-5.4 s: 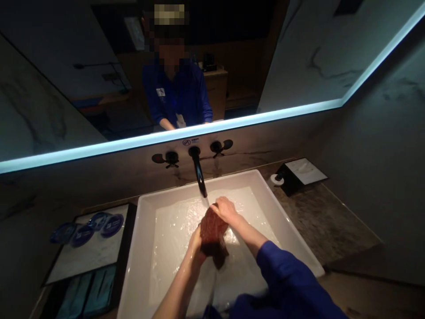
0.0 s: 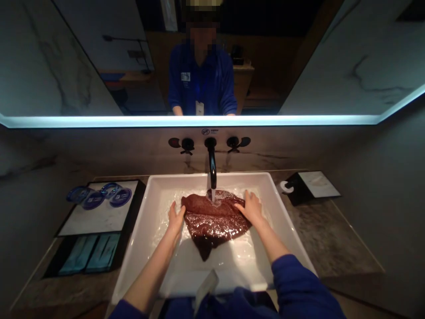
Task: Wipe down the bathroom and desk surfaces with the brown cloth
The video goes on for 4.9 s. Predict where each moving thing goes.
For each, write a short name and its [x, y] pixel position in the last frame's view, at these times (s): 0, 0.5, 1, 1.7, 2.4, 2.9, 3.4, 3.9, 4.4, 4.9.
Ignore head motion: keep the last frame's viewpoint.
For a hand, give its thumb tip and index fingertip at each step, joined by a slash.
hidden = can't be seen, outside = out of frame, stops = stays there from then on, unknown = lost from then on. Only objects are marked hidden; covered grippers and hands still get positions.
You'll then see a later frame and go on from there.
brown cloth: [214, 222] [191, 222] [211, 223] [216, 212] [211, 214] [225, 221] [255, 232] [241, 240] [230, 237] [215, 230]
left hand: [185, 206]/[180, 202] [201, 223]/[205, 225] [198, 213]/[203, 212] [214, 226]/[211, 208] [195, 238]/[193, 215] [195, 215]/[196, 217] unknown
right hand: [237, 205]/[244, 194] [172, 260]/[181, 253] [223, 195]/[227, 197] [221, 217]/[220, 202] [232, 228]/[224, 219] [244, 203]/[240, 208] [268, 214]/[262, 223] [271, 247]/[267, 236] [267, 211]/[268, 226] [226, 197]/[225, 191]

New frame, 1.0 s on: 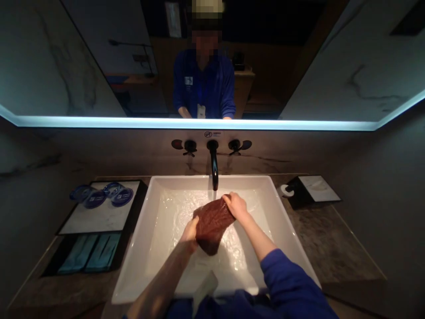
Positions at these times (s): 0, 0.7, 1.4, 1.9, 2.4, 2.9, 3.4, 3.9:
brown cloth: [212, 224] [217, 214] [212, 215] [226, 221] [256, 231] [242, 241] [232, 237] [216, 231]
left hand: [200, 214]/[204, 213] [215, 228]/[212, 209] [196, 239]/[194, 216] [197, 215]/[198, 217] unknown
right hand: [224, 196]/[228, 199] [221, 219]/[221, 204] [233, 230]/[225, 221] [246, 204]/[242, 209] [270, 214]/[264, 223] [273, 247]/[268, 237] [268, 212]/[269, 227] [228, 199]/[226, 193]

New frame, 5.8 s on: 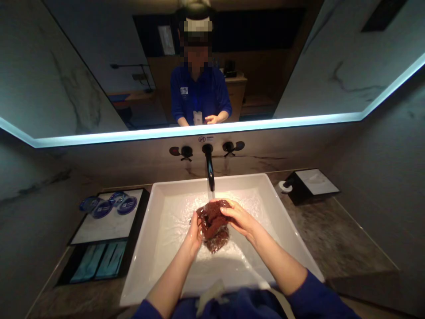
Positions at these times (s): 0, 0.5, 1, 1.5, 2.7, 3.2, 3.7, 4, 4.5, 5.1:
brown cloth: [214, 222] [205, 218] [214, 226] [213, 220] [214, 225] [220, 180] [212, 209] [214, 217] [216, 216] [213, 214]
right hand: [218, 212]/[211, 205] [188, 252]/[196, 242] [223, 206]/[223, 206] [238, 203]/[238, 200] [250, 206]/[253, 211] [322, 111]/[309, 121] [242, 201]/[241, 206] [218, 245]/[212, 230] [219, 230]/[215, 221] [249, 190]/[251, 194]

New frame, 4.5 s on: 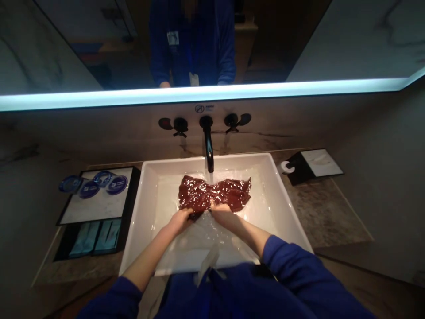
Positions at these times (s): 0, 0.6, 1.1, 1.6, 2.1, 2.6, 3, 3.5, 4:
brown cloth: [212, 195] [212, 200] [215, 162] [211, 191] [210, 190] [211, 194] [225, 199] [214, 205] [200, 188]
left hand: [191, 221]/[194, 216] [163, 194]/[170, 194] [131, 139]/[142, 134] [190, 206]/[195, 207] [200, 215]/[200, 212] [193, 202]/[199, 198] [233, 194]/[230, 161] [214, 186]/[217, 187] [176, 181]/[178, 178]
right hand: [216, 210]/[212, 200] [255, 174]/[257, 178] [291, 127]/[287, 131] [228, 209]/[222, 208] [226, 213]/[217, 204] [241, 192]/[238, 193] [237, 172]/[227, 173] unknown

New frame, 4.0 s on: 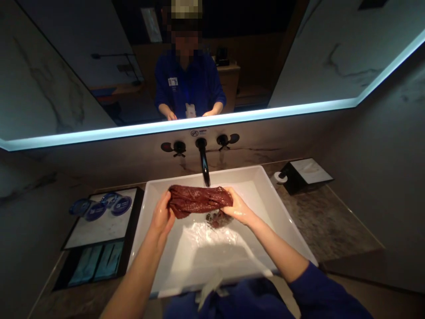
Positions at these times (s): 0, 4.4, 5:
brown cloth: [198, 200] [234, 211] [232, 227]
left hand: [176, 194]/[178, 192] [237, 215]/[245, 207] [262, 263]/[259, 258]

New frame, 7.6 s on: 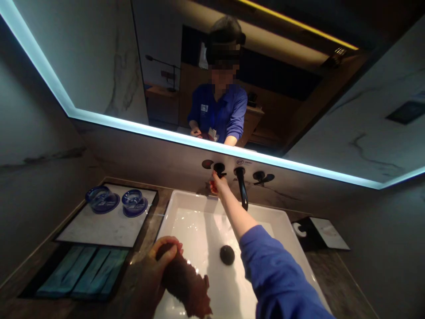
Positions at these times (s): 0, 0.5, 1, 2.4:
brown cloth: [186, 284] [192, 283] [208, 285] outside
left hand: [180, 246]/[175, 242] [187, 248]/[181, 244] [201, 248]/[195, 239] [198, 267]/[194, 260]
right hand: [214, 172]/[213, 176] [213, 184]/[224, 176] unknown

